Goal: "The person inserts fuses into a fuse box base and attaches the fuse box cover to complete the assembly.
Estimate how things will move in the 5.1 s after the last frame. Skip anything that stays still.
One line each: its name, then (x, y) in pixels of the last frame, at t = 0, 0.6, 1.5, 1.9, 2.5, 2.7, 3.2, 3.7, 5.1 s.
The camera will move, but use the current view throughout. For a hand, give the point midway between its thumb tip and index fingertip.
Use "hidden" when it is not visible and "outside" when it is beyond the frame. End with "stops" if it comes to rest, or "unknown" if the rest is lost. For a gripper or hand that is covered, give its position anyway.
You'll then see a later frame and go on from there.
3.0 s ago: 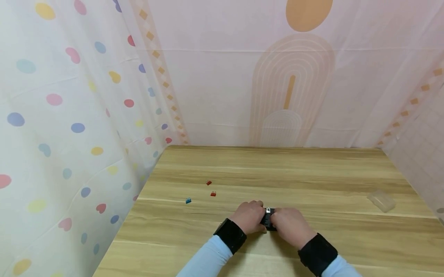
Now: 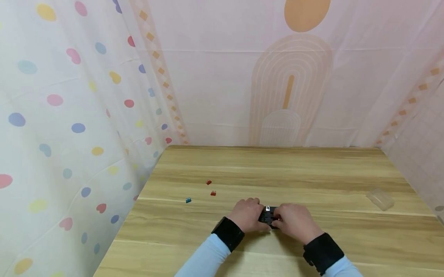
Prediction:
left hand: (254, 221) (246, 209) (223, 197) (214, 194) (206, 196) stops

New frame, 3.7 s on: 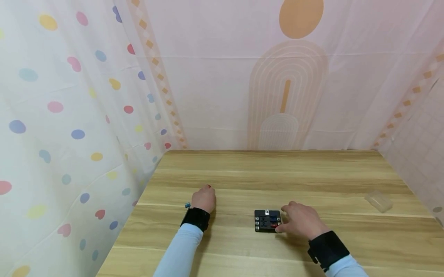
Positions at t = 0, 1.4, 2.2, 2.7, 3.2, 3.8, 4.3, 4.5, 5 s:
red blade fuse: hidden hidden (217, 198) (228, 195) (243, 198) (260, 208) (264, 213) (264, 213) hidden
left hand: (202, 196) (202, 199) (205, 197) (217, 196) (233, 198) (250, 208) (253, 212) stops

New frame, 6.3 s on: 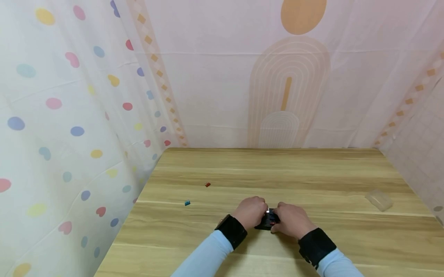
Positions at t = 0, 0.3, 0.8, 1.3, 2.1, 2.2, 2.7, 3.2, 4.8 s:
left hand: (251, 214) (251, 212) (252, 213) (246, 205) (219, 199) (215, 198) (198, 196) (180, 197) (186, 200)
right hand: (263, 224) (263, 224) (261, 223) (264, 218) (270, 217) stops

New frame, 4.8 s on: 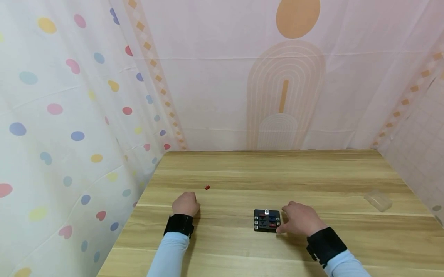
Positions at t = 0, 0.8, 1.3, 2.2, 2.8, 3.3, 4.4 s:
left hand: (186, 203) (185, 204) (184, 204) (183, 202) (187, 201) (193, 198) (210, 198)

